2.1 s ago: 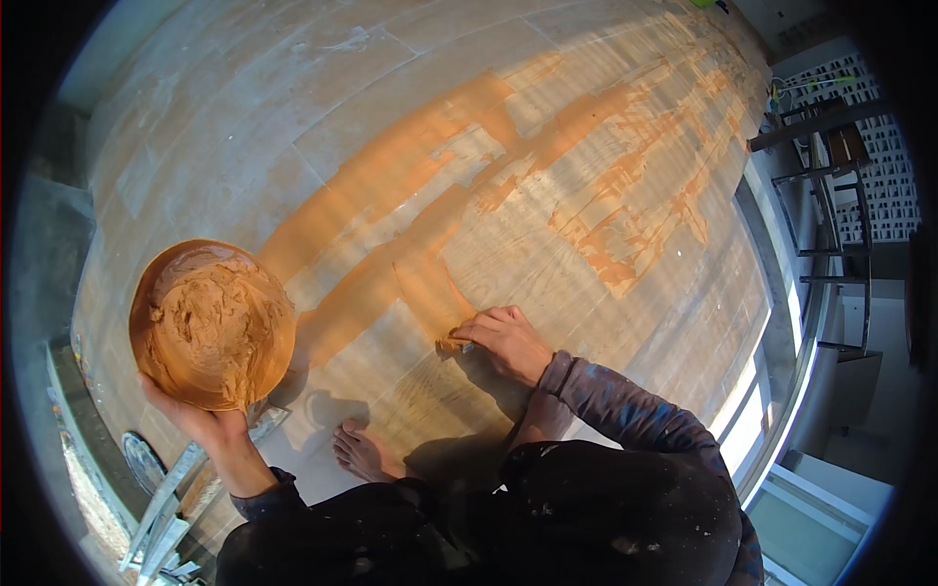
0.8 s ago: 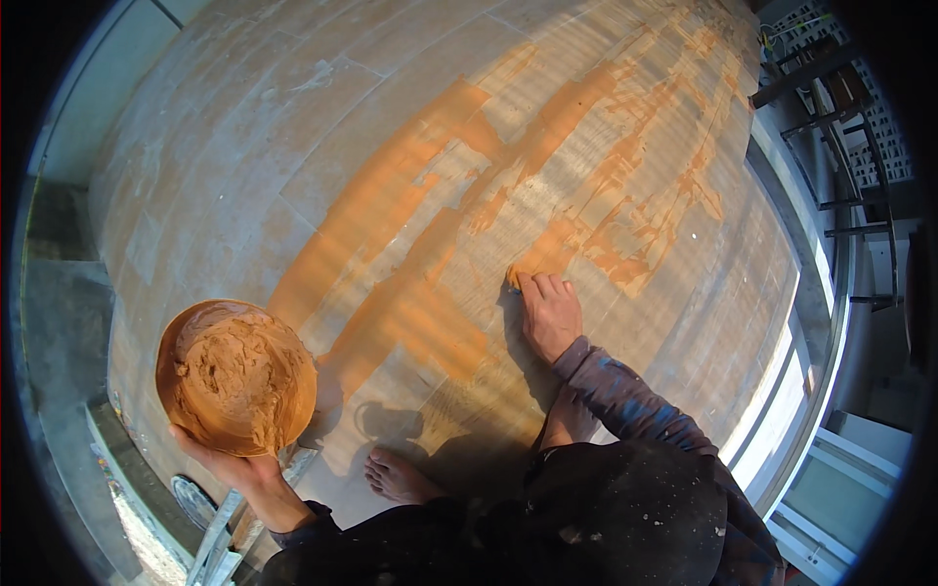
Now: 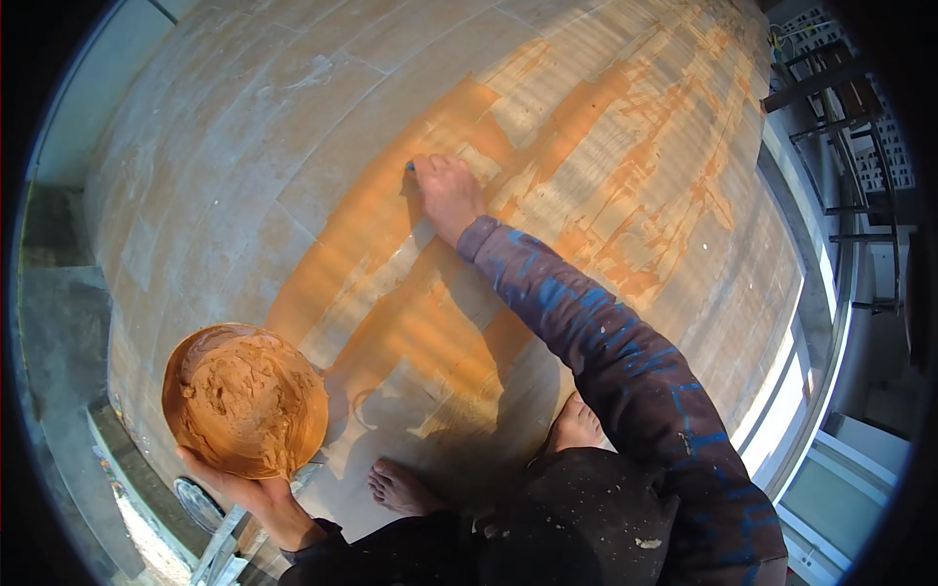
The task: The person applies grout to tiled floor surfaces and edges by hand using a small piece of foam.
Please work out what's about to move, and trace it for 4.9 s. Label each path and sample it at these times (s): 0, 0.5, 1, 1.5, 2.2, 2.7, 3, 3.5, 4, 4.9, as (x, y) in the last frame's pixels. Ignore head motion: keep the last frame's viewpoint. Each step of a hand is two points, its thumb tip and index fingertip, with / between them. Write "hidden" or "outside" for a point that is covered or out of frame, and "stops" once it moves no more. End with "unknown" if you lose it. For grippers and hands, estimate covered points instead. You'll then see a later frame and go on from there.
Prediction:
bowl of orange grout: (245, 401) (252, 432) (224, 471) (217, 480) (360, 507) (510, 453) (543, 430) (563, 442) (622, 448) (706, 447)
small grout-covered foam piece: (413, 170) (583, 221) (533, 284) (415, 404) (730, 412) (654, 284) (538, 424) (601, 318) (560, 382) (545, 454)
left hand: (179, 451)/(190, 414) (188, 484)/(200, 440) (172, 521)/(178, 475) (169, 531)/(174, 481) (246, 573)/(270, 485) (448, 525)/(447, 456) (507, 498)/(491, 430) (537, 493)/(529, 433) (620, 494)/(609, 446) (732, 472)/(716, 446)
right hand: (423, 185)/(418, 171) (590, 268)/(589, 246) (512, 373)/(508, 348) (398, 491)/(386, 477) (759, 520)/(759, 507) (705, 356)/(704, 348) (621, 476)/(624, 460) (672, 393)/(673, 385) (661, 459)/(668, 440) (705, 435)/(705, 432)

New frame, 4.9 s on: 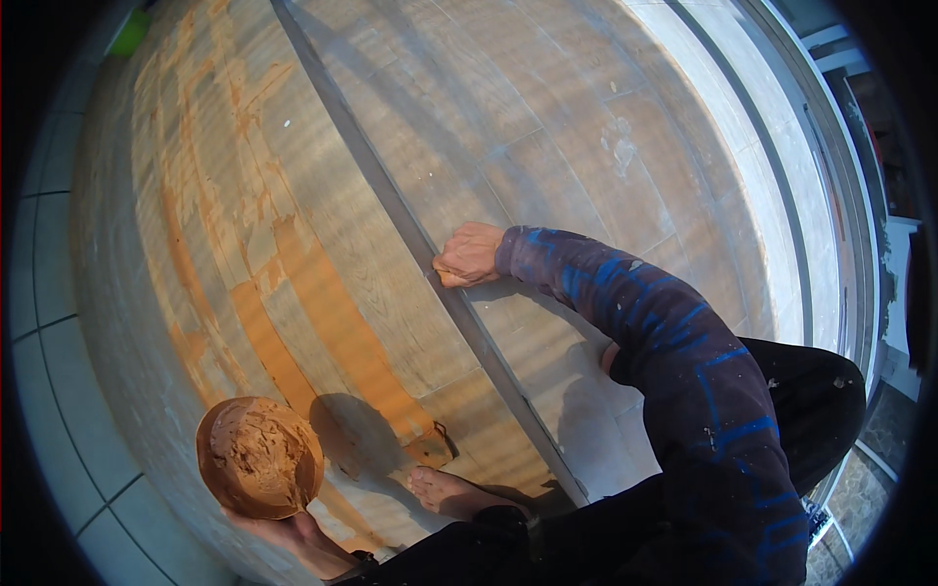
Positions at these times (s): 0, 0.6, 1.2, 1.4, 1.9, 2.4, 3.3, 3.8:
bowl of orange grout: (259, 459) (245, 429) (225, 518) (231, 544) (239, 542) (247, 540) (246, 562) outside
small grout-covered foam piece: (434, 444) (434, 444) (410, 466) (402, 460) (442, 431) (450, 406) (424, 474) (369, 440)
left hand: (219, 513)/(220, 482) (203, 459)/(208, 438) (206, 553)/(206, 529) (217, 574)/(214, 552) unknown
right hand: (447, 277)/(456, 264) (394, 266)/(406, 260) (332, 524)/(321, 518) (326, 537)/(312, 527) (343, 538)/(333, 527) (356, 523)/(342, 516) (341, 557)/(326, 548) (295, 537)/(281, 531)

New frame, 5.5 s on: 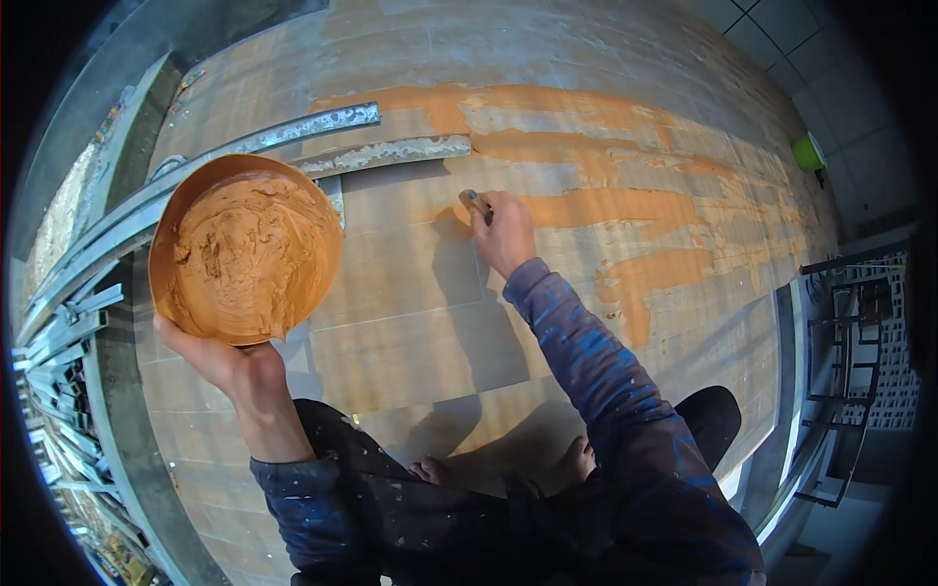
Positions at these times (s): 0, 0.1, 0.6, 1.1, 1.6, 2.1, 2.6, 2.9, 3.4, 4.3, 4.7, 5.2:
bowl of orange grout: (246, 249) (245, 254) (207, 275) (223, 276) (277, 263) (343, 230) (363, 223) (361, 222) (434, 221) (443, 193) (446, 181) (392, 190)
small grout-covered foam piece: (475, 204) (574, 188) (337, 220) (414, 206) (606, 224) (610, 184) (458, 239) (626, 264) (670, 278) (572, 260) (603, 244) (620, 276)
left hand: (161, 315)/(182, 268) (167, 308)/(186, 263) (163, 323)/(173, 289) (169, 326)/(183, 287) (211, 302)/(228, 265) (261, 265)/(284, 231) (286, 263)/(302, 225) (274, 248)/(299, 216) (349, 240)/(369, 207) unknown
right hand: (482, 211)/(485, 205) (573, 194)/(578, 192) (338, 236)/(343, 224) (419, 223)/(420, 218) (605, 231)/(608, 230) (610, 191)/(610, 187) (466, 253)/(464, 247) (617, 276)/(623, 271) (667, 289)/(669, 280) (577, 277)/(577, 266) (605, 256)/(606, 252) (621, 287)/(623, 275)

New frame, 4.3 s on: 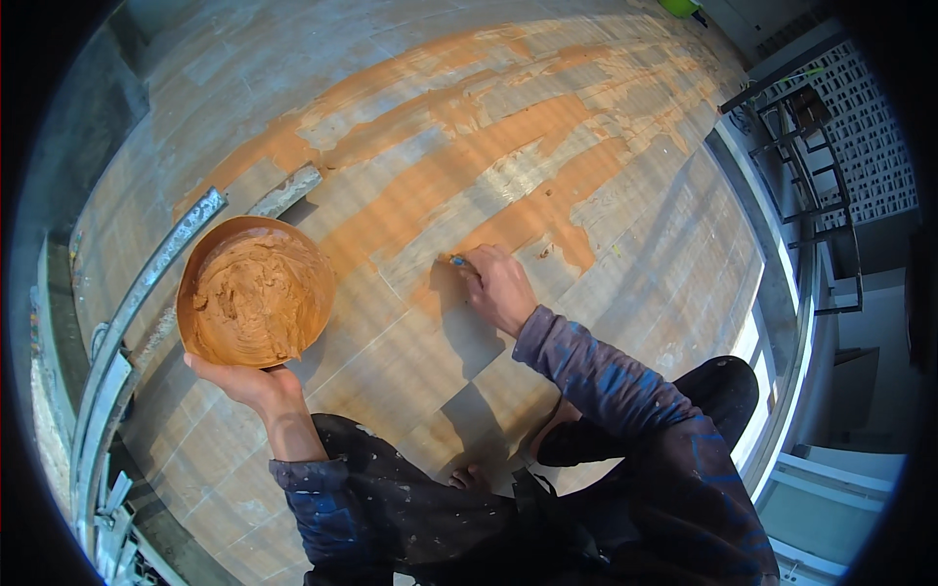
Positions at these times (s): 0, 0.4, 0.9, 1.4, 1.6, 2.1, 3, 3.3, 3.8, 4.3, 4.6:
bowl of orange grout: (271, 294) (269, 278) (226, 328) (197, 344) (177, 370) (179, 377) (168, 476) (176, 514) (182, 538) stops
small grout-covered foam piece: (456, 262) (487, 220) (520, 250) (337, 299) (356, 386) (349, 417) (278, 438) (264, 479) (239, 499) (235, 515) (257, 521)
right hand: (471, 278)/(465, 266) (496, 232)/(495, 227) (527, 262)/(524, 248) (364, 309)/(344, 297) (386, 388)/(362, 377) (371, 405)/(346, 396) (290, 453)/(286, 444) (274, 490)/(268, 478) (250, 504)/(245, 498) (249, 519)/(241, 514) (271, 524)/(259, 520)

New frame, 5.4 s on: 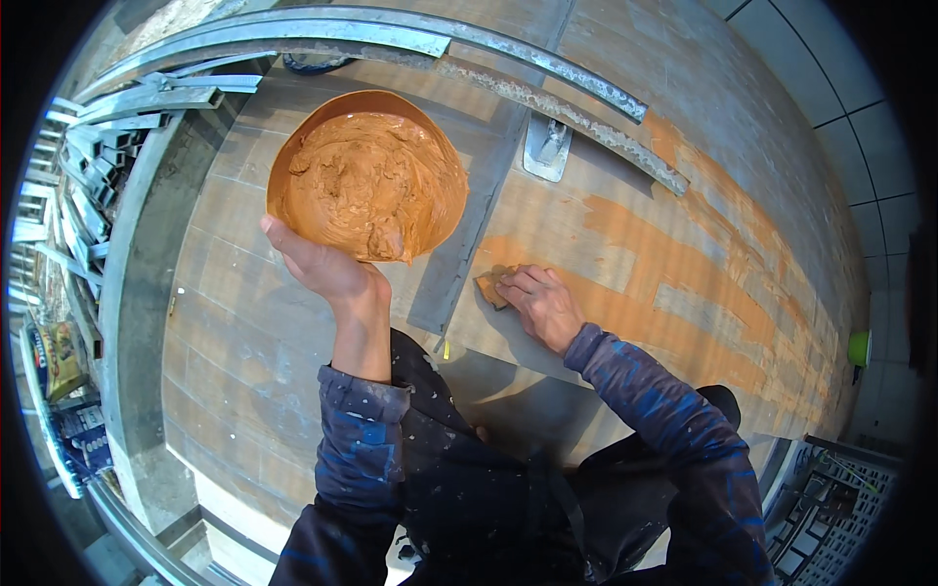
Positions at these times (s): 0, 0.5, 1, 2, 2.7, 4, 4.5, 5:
bowl of orange grout: (368, 177) (229, 281) (228, 287) (228, 307) (214, 320) (226, 325) (210, 324) (253, 282)
small grout-covered foam piece: (494, 286) (408, 293) (362, 320) (378, 279) (336, 305) (363, 315) (338, 351) (275, 332)
left hand: (262, 224)/(293, 185) (177, 328)/(199, 291) (184, 321)/(204, 288) (188, 330)/(211, 305) (179, 341)/(198, 318) (186, 344)/(206, 319) (172, 345)/(192, 320) (195, 298)/(226, 274)
right hand: (518, 297)/(502, 280) (422, 300)/(406, 288) (374, 327)/(372, 321) (393, 279)/(377, 276) (345, 305)/(336, 299) (375, 326)/(368, 318) (355, 355)/(337, 345) (293, 339)/(265, 322)

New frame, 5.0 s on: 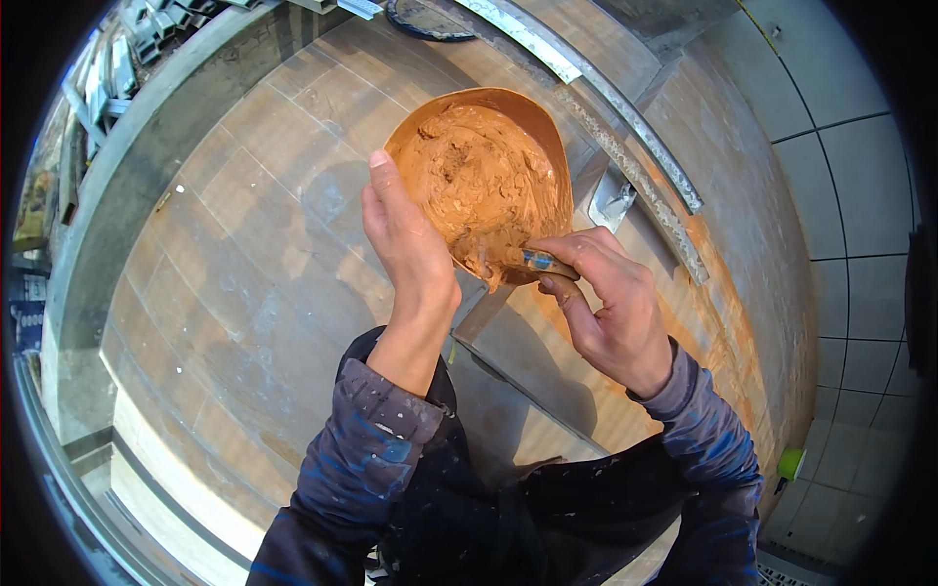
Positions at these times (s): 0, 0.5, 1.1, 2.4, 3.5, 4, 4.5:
bowl of orange grout: (479, 185) (540, 210) (321, 394) (284, 362) (304, 351) (307, 346) (304, 355)
small grout-covered foam piece: (533, 261) (678, 300) (515, 292) (405, 305) (424, 264) (423, 269) (421, 280)
left hand: (367, 155)/(409, 154) (455, 189)/(471, 167) (273, 427)/(274, 404) (240, 380)/(232, 375) (265, 363)/(254, 362) (279, 360)/(261, 353) (270, 370)/(257, 365)
right hand: (551, 280)/(540, 243) (695, 295)/(682, 276) (530, 300)/(517, 289) (417, 302)/(403, 294) (429, 255)/(423, 256) (431, 266)/(426, 265) (425, 271)/(421, 270)

